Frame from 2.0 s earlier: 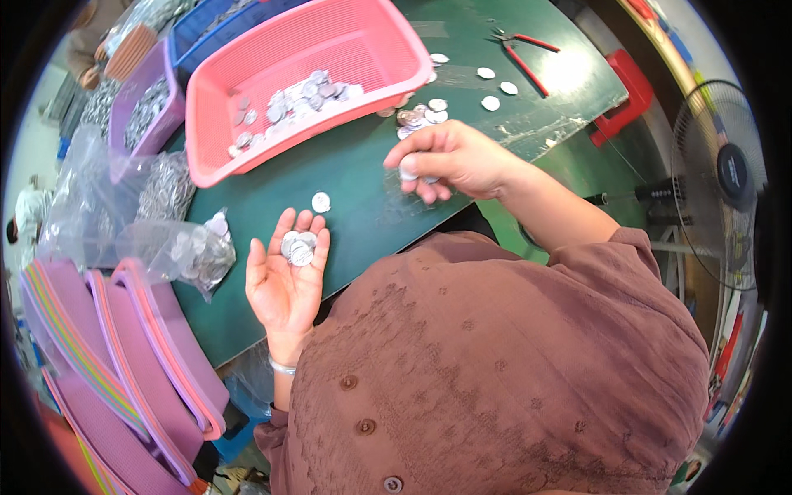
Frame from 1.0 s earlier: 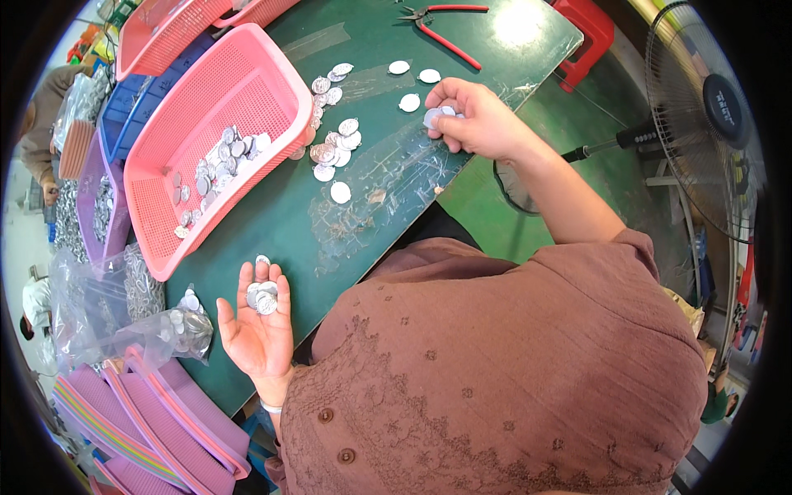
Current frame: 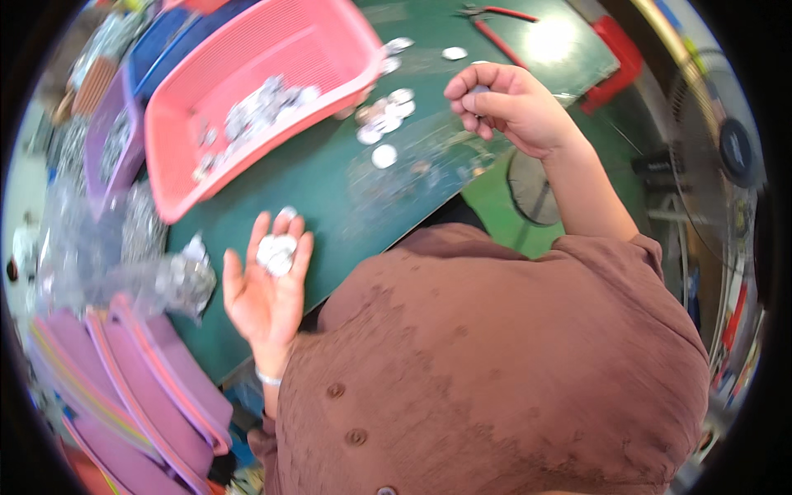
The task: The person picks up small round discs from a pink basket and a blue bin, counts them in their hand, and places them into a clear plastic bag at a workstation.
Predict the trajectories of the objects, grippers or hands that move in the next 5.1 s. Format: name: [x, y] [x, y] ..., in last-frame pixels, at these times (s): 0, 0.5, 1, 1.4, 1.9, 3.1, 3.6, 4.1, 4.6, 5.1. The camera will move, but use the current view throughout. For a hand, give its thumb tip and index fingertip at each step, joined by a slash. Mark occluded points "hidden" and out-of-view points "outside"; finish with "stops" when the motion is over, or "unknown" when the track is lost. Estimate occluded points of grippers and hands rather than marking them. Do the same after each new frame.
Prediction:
handful of silver discs: [276, 254] [264, 269] [264, 268] [262, 266] [261, 265] [257, 263] [260, 262] [264, 259] [269, 259] [279, 271]
left hand: [226, 251]/[265, 215] [218, 271]/[248, 232] [223, 267]/[250, 232] [221, 266]/[247, 234] [222, 265]/[245, 236] [216, 267]/[241, 233] [220, 266]/[246, 233] [241, 261]/[248, 230] [241, 259]/[252, 228] [262, 267]/[252, 230]
right hand: [466, 104]/[452, 98] [292, 267]/[271, 251] [277, 249]/[282, 240] [278, 260]/[265, 253] [266, 254]/[270, 254] [271, 230]/[273, 237] [284, 262]/[277, 249] [268, 224]/[269, 223] [277, 263]/[263, 250] [267, 239]/[266, 236]

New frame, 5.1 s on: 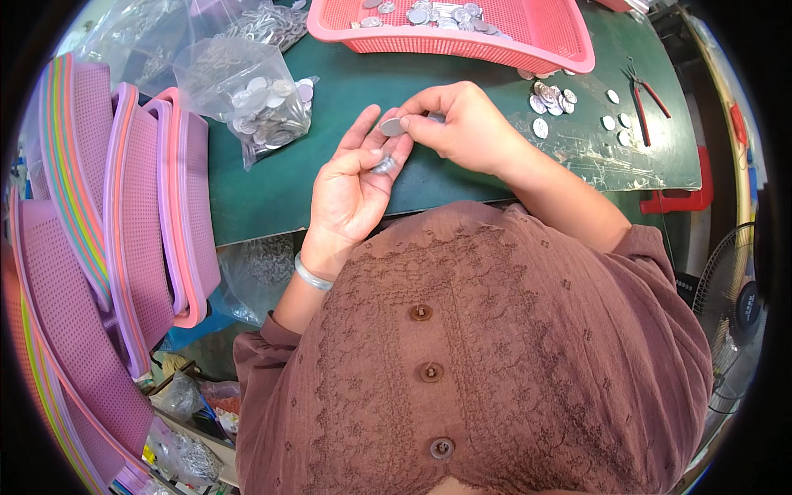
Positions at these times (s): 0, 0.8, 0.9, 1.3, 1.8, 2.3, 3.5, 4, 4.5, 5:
handful of silver discs: [384, 162] [400, 158] [408, 170] [353, 158] hidden hidden hidden hidden hidden hidden
handful of silver discs: hidden hidden hidden hidden hidden hidden [446, 29] [429, 50] [372, 138] [367, 150]
left hand: [374, 147]/[377, 110] [349, 118]/[408, 112] [348, 116]/[401, 108] [323, 112]/[359, 101] [217, 54]/[224, 57] [209, 71]/[217, 63] [405, 117]/[424, 116] [370, 60]/[432, 52] [342, 108]/[390, 85] [333, 114]/[390, 94]
right hand: [404, 123]/[398, 122] [398, 128]/[392, 131] [377, 132]/[371, 123] [387, 155]/[367, 140] [502, 31]/outside [469, 45]/[394, 22] [465, 41]/[447, 36] [435, 60]/[411, 53] [430, 113]/[386, 93] [419, 127]/[405, 116]

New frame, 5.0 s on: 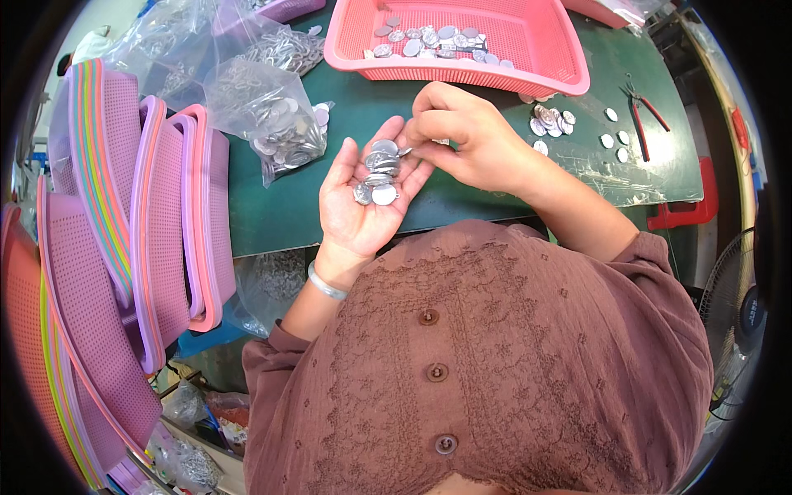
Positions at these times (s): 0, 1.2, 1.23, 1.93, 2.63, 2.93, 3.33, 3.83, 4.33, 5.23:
handful of silver discs: [379, 172] [380, 175] [380, 175] [387, 188] [387, 190] [379, 191] [384, 190] [388, 191] [388, 193] [394, 194]
left hand: [348, 138]/[400, 120] [373, 162]/[404, 124] [374, 161]/[405, 125] [382, 172]/[416, 139] [380, 178]/[415, 142] [367, 168]/[405, 135] [366, 160]/[410, 130] [379, 178]/[409, 130] [378, 182]/[407, 135] [346, 144]/[407, 131]
right hand: [426, 152]/[413, 141] [422, 136]/[409, 128] [419, 140]/[406, 130] [418, 125]/[417, 130] [412, 168]/[409, 159] [433, 165]/[422, 156] [427, 163]/[408, 140] [429, 149]/[421, 148] [413, 181]/[403, 173] [410, 183]/[404, 168]

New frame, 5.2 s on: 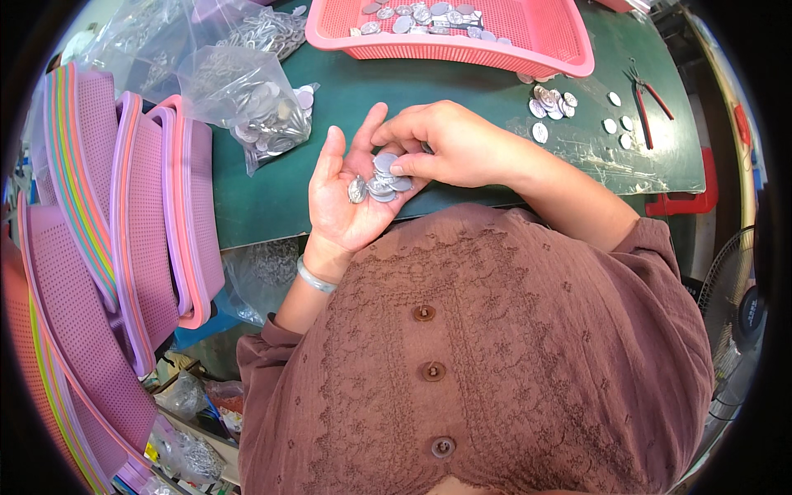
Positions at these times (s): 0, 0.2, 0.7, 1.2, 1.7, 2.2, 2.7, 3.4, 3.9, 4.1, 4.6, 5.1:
handful of silver discs: [382, 179] [383, 181] [381, 179] [384, 182] [381, 179] [381, 184] [373, 176] [362, 175] [361, 180] [361, 183] [366, 188] [370, 181]
small silver disc: [431, 127] [431, 127] [431, 127] [431, 127] [431, 127] [431, 127] [431, 127] [431, 127] [440, 119] [444, 115] hidden hidden
left hand: [331, 128]/[396, 112] [333, 126]/[393, 108] [328, 124]/[397, 110] [346, 126]/[416, 126] [339, 124]/[414, 120] [341, 126]/[414, 126] [333, 123]/[402, 113] [322, 124]/[387, 114] [314, 128]/[383, 109] [315, 133]/[381, 111] [314, 138]/[384, 111] [322, 126]/[386, 109]
right hand: [400, 167]/[393, 152] [401, 165]/[401, 155] [402, 175]/[393, 158] [401, 137]/[400, 141] [426, 86]/[419, 97] [391, 160]/[403, 155] [404, 114]/[395, 108] [451, 119]/[444, 107] [439, 125]/[440, 114] [440, 99]/[438, 108] [399, 185]/[397, 173] [383, 180]/[374, 168]

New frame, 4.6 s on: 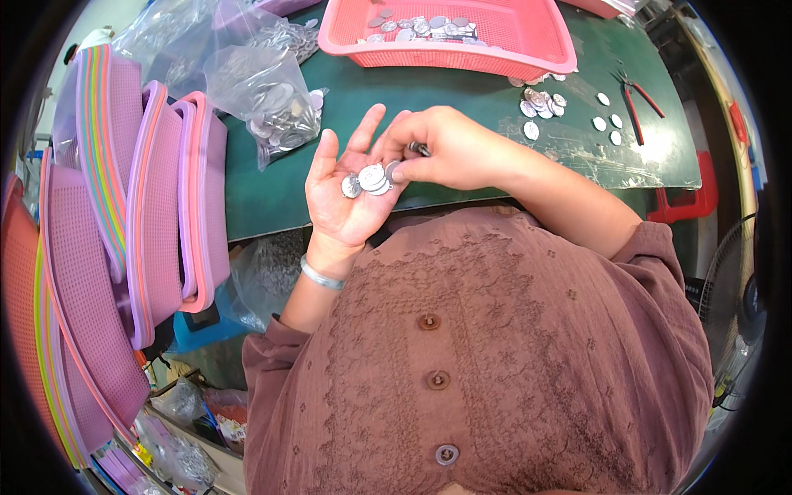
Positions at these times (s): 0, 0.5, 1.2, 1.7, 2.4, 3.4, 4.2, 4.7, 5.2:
handful of silver discs: [370, 179] [374, 174] [374, 174] [379, 166] [403, 132] [374, 152] hidden hidden hidden
left hand: [324, 132]/[387, 111] [332, 123]/[390, 109] [354, 124]/[401, 118] [371, 143]/[397, 111] [344, 126]/[394, 110] [349, 123]/[378, 112] [250, 58]/[251, 67] [227, 80]/[226, 61] [259, 251]/[258, 238]
right hand: [400, 177]/[399, 166] [386, 170]/[378, 160] [386, 129]/[390, 131] [397, 105]/[403, 114] [408, 83]/[398, 97] [375, 162]/[361, 149] [517, 141]/[506, 125] [535, 154]/[530, 144] [404, 218]/[400, 212]

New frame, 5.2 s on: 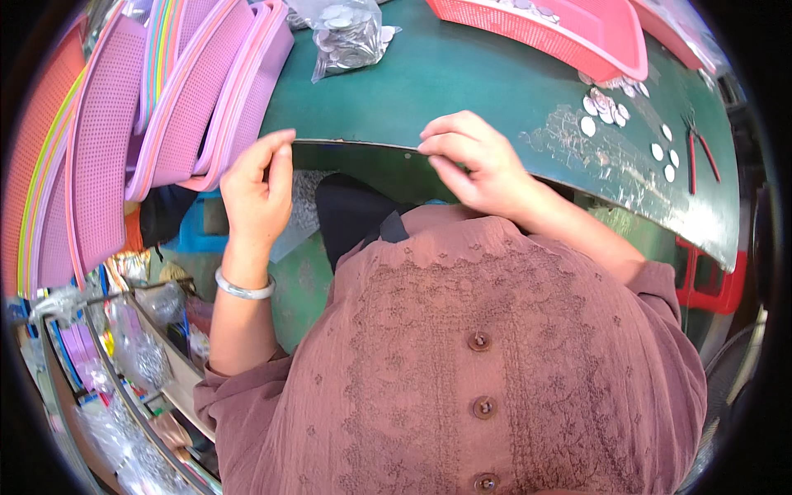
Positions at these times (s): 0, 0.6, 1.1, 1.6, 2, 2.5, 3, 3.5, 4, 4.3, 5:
left hand: [284, 146]/[287, 134] [360, 265]/[357, 261] [349, 268]/[352, 265] [393, 297]/[396, 292] [389, 319]/[394, 315] [391, 316]/[396, 313] [400, 302]/[392, 295] [402, 287]/[397, 284] [349, 244]/[348, 239] [386, 179]/[415, 177] [461, 86]/[482, 95]
right hand: [437, 162]/[434, 153] [439, 151]/[430, 146] [359, 203]/[361, 200] [421, 163]/[425, 163] [444, 145]/[444, 145] [433, 150]/[437, 145] [427, 198]/[426, 196] [380, 236]/[377, 234] [355, 230]/[347, 233] [444, 201]/[435, 196] [645, 87]/[645, 63]

